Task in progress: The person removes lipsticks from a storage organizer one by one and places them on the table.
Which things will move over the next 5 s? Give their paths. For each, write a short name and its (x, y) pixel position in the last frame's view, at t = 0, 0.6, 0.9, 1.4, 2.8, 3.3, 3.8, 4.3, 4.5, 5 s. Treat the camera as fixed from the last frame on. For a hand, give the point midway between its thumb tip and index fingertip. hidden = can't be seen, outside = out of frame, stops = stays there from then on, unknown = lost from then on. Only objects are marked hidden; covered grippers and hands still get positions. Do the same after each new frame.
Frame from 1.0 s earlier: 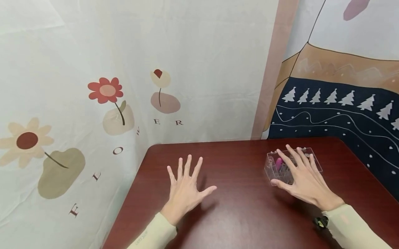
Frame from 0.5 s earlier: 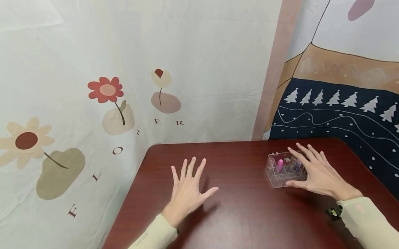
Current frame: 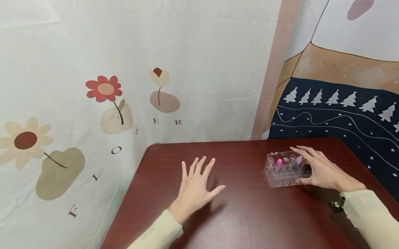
clear plastic lipstick organizer: (291, 168) (288, 169) (285, 169) (279, 170) (263, 173) (256, 175) (250, 177) (241, 179) (238, 180) (231, 181)
left hand: (214, 172) (228, 172) (232, 171) (235, 172) (241, 171) (234, 172) (226, 174) (218, 176) (214, 177) (207, 178)
right hand: (289, 166) (285, 167) (284, 167) (278, 169) (264, 171) (260, 172) (255, 173) (248, 175) (244, 176) (238, 176)

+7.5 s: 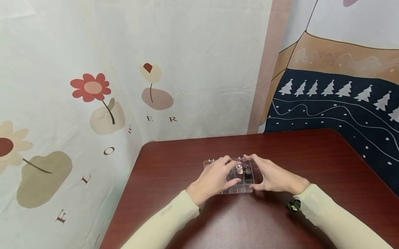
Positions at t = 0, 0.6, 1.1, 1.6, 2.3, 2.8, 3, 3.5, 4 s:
brown lipstick with pale pink top: (240, 173) (240, 173) (240, 174) (240, 174) (239, 171) (231, 167) (224, 165) (209, 162) (199, 160)
left hand: (235, 173) (235, 173) (236, 175) (236, 175) (233, 171) (225, 165) (220, 162) (204, 158) (193, 156)

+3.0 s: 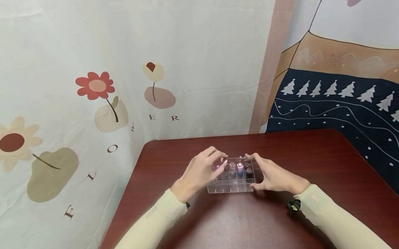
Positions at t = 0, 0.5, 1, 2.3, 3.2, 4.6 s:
brown lipstick with pale pink top: (225, 164) (210, 160) (200, 159) (195, 166) stops
left hand: (221, 161) (205, 157) (195, 154) (190, 163) (192, 166) (198, 161)

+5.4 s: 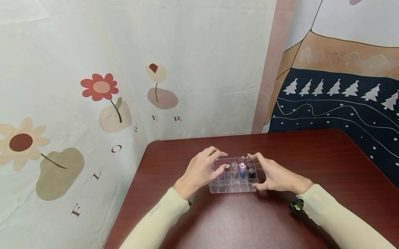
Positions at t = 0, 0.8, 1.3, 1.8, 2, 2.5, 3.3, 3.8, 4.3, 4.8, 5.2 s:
left hand: (220, 161) (233, 163) (241, 166) (246, 169) (247, 170) (248, 171) (247, 171) (247, 171) (247, 170) (246, 170) (245, 167)

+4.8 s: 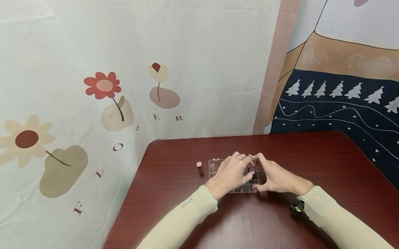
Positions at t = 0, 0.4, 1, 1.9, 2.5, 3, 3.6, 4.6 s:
black lipstick: (253, 172) (253, 170) (251, 169) (230, 164) (213, 162) (194, 157) (187, 164) (192, 170)
left hand: (247, 170) (247, 168) (244, 164) (223, 161) (204, 158) (185, 155) (179, 161) (185, 167)

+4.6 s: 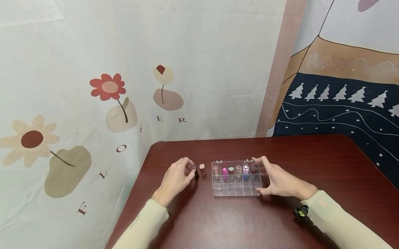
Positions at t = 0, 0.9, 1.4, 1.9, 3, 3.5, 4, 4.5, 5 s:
left hand: (188, 169) (189, 167) (194, 164) (198, 166) (212, 170) stops

